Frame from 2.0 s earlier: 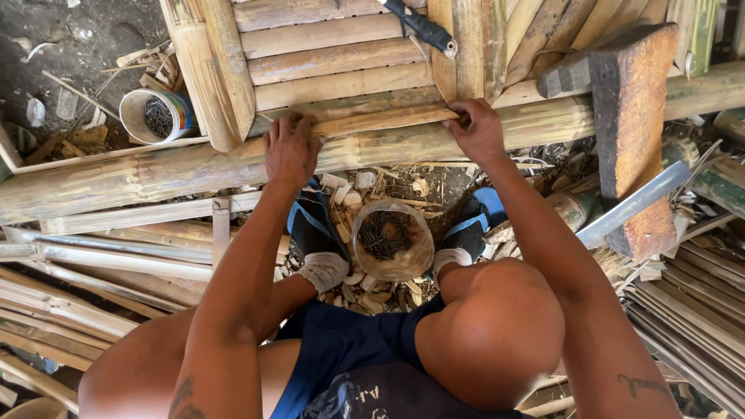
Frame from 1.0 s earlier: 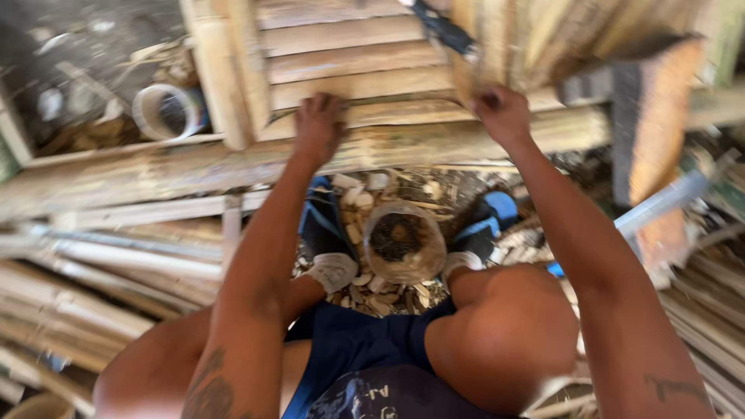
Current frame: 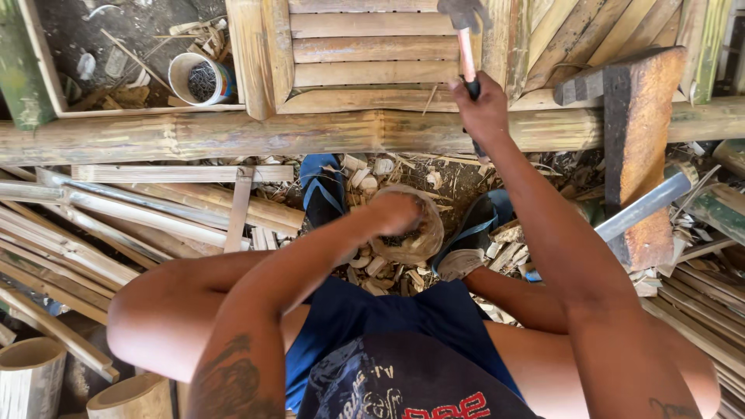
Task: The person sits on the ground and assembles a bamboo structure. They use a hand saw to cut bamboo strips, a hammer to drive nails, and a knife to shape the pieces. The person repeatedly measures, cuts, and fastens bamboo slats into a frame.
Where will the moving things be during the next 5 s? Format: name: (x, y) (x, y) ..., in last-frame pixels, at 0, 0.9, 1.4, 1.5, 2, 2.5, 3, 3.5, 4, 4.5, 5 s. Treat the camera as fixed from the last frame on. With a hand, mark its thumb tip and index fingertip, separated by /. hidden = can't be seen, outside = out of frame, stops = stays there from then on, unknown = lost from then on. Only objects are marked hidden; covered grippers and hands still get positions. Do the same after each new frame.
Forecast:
claw hammer: (469, 68) (518, 125) (481, 122) (470, 106) (461, 89) (456, 90) (557, 139) (547, 102) (540, 81) (518, 94) (522, 79)
left hand: (406, 221)/(400, 223) (394, 223)/(407, 215) (380, 226)/(381, 223) (386, 231)/(390, 227) (419, 174)/(428, 163) (403, 148)/(407, 128) (453, 112)/(454, 103) (450, 117)/(448, 110) (451, 118)/(449, 110) (448, 116)/(446, 107) (448, 112)/(442, 92)
right hand: (449, 81)/(467, 98) (487, 137)/(491, 151) (450, 134)/(459, 146) (436, 122)/(448, 139) (422, 112)/(439, 121) (434, 116)/(439, 113) (539, 165)/(545, 154) (520, 149)/(525, 99) (504, 129)/(517, 79) (493, 137)/(501, 86) (499, 125)/(511, 74)

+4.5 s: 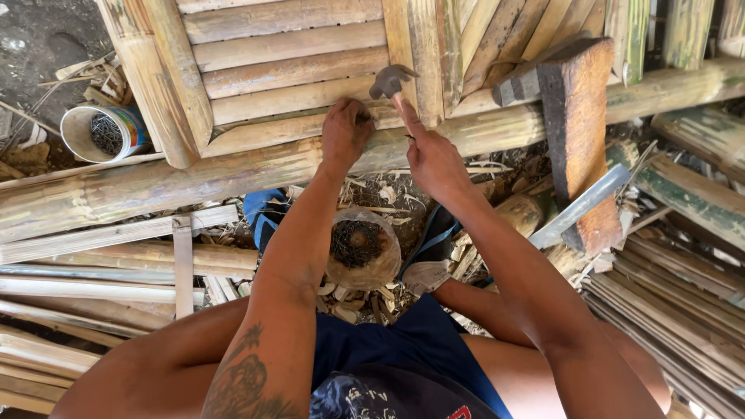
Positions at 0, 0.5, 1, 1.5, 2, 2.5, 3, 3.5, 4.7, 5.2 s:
claw hammer: (404, 111) (405, 97) (403, 108) (401, 129) (416, 107) (400, 119) (401, 123) (417, 122) (287, 138) (297, 141)
left hand: (371, 121)/(366, 112) (369, 117)/(358, 97) (362, 119)/(361, 94) (353, 117)/(363, 95) (354, 115)/(363, 97) (353, 117)/(362, 98) (356, 219)/(361, 214) (356, 229)/(367, 215) (229, 136)/(228, 134) (215, 137)/(216, 133)
right hand: (411, 141)/(408, 89) (413, 129)/(414, 77) (413, 142)/(411, 96) (409, 156)/(400, 109) (417, 135)/(424, 92) (409, 151)/(403, 103) (404, 149)/(399, 103) (416, 131)/(412, 88) (308, 160)/(283, 121) (317, 168)/(296, 126)

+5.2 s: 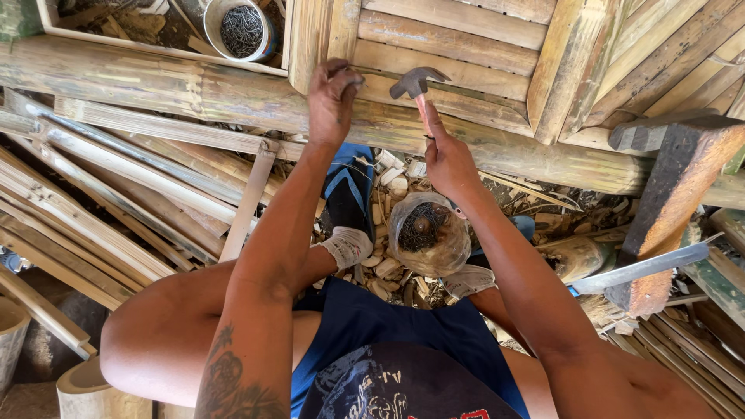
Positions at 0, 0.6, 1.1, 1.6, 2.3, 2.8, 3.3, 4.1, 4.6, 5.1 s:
claw hammer: (424, 114) (421, 88) (407, 86) (401, 89) (421, 71) (398, 106) (413, 82) (391, 99) (477, 143) (453, 142)
left hand: (355, 79)/(359, 76) (363, 88)/(363, 81) (365, 88)/(363, 79) (365, 87)/(365, 80) (348, 104)/(345, 76) (361, 118)/(348, 79) (356, 116)/(348, 79) (354, 113)/(348, 76) (428, 109)/(429, 77) (356, 72)/(349, 40)
right hand: (428, 146)/(432, 99) (427, 124)/(435, 73) (413, 124)/(419, 76) (413, 131)/(410, 81) (418, 113)/(431, 62) (403, 142)/(401, 90) (409, 117)/(422, 69) (401, 136)/(399, 92) (474, 163)/(492, 127) (452, 167)/(457, 145)

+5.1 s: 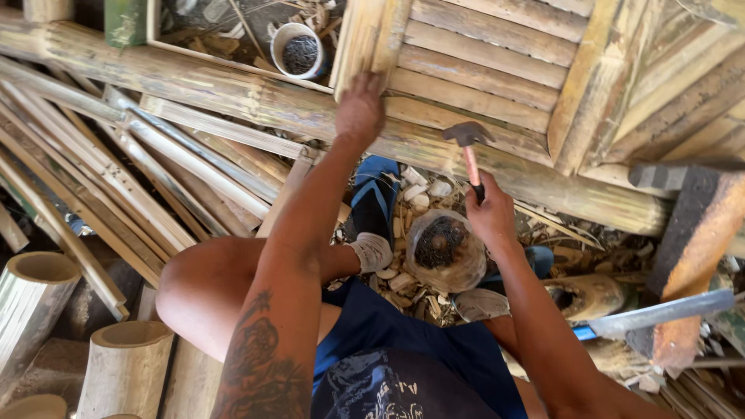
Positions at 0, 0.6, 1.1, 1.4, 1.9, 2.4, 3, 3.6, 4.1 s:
claw hammer: (473, 169) (397, 150) (332, 156) (360, 166) (372, 195) stops
white printed cup of nails: (300, 52) (252, 12) (171, 169) (191, 159) hidden hidden hidden hidden hidden
machete with blue handle: (652, 317) (652, 317) (652, 317) (652, 317) (623, 322) (608, 325) (648, 319) (631, 280) (650, 266)
small wooden stool: (701, 256) (701, 256) (701, 256) (701, 256) (701, 256) (701, 256) (701, 256) (701, 256) outside
left hand: (384, 98)/(380, 70) (276, 36)/(277, 23) (214, 180)/(215, 171) (234, 154)/(228, 150) (582, 182)/(584, 167) (596, 285)/(597, 277) (560, 289)/(553, 285) (578, 316)/(584, 290) (581, 294)/(578, 284)
right hand: (469, 192)/(476, 171) (393, 167)/(395, 144) (343, 170)/(339, 152) (373, 171)/(371, 157) (654, 191)/(669, 170) (568, 323)/(585, 337) (606, 317)/(627, 339) (607, 290)/(604, 290) (627, 322)/(706, 326)

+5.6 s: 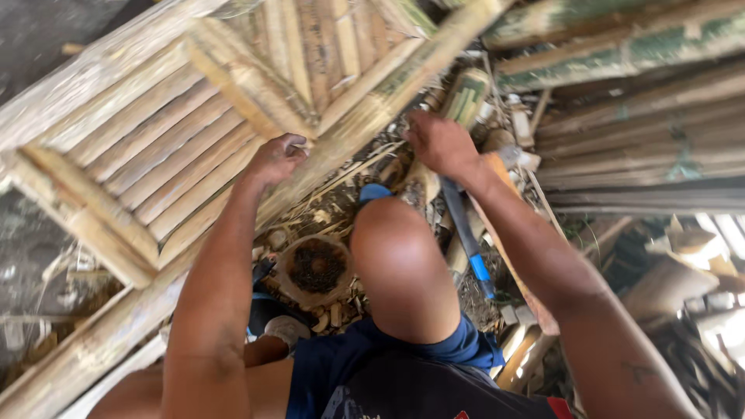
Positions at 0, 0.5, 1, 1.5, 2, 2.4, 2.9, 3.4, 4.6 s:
small wooden stool: (518, 250) hidden hidden hidden hidden hidden hidden hidden (586, 239)
large slatted bamboo frame: (175, 157) (215, 160) (204, 179) (255, 152) (243, 131) (275, 74) (228, 78) (247, 83) (266, 65)
left hand: (306, 154)/(302, 140) (131, 272)/(125, 271) (106, 303)/(123, 312) (161, 247)/(182, 263) (210, 204)/(227, 226) (269, 187)/(273, 186) (191, 261)/(187, 266) (166, 314)/(155, 298) (478, 167)/(473, 140)
right hand: (406, 135)/(410, 117) (211, 271)/(210, 272) (170, 333)/(160, 329) (217, 280)/(210, 278) (237, 256)/(231, 251) (291, 199)/(286, 190) (209, 256)/(234, 249) (209, 266)/(191, 244) (554, 268)/(590, 215)

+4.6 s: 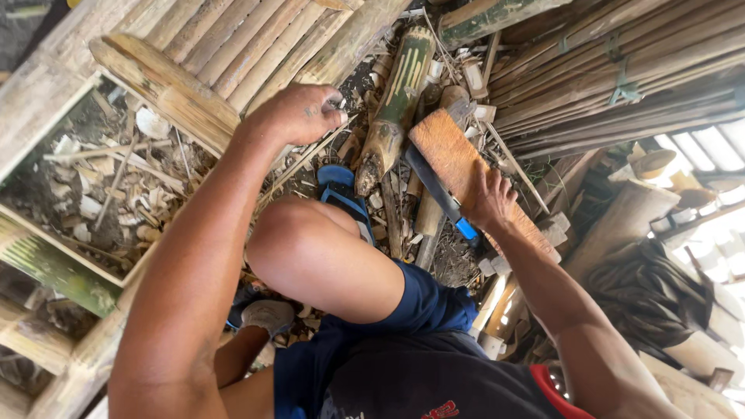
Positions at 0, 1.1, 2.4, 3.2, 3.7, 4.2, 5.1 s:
claw hammer: hidden hidden (162, 356) (215, 220) hidden hidden hidden
clear plastic tub of nails: (255, 299) (255, 299) (255, 299) (255, 299) (234, 283) (169, 196) (482, 294)
small wooden stool: (480, 186) (297, 75) (218, 97) stops
bamboo T-square: (160, 385) (160, 385) (160, 385) (160, 385) (109, 384) outside hidden
left hand: (341, 123)/(337, 101) (258, 201)/(252, 191) (138, 394)/(140, 389) (179, 376)/(169, 370) (173, 359)/(183, 371) (53, 243)/(45, 224) (385, 172)/(380, 151)
right hand: (460, 218)/(478, 165) (313, 107)/(289, 60) (201, 324)/(201, 316) (251, 194)/(239, 183) (236, 260)/(224, 244) (192, 138)/(191, 124) (484, 277)/(478, 260)

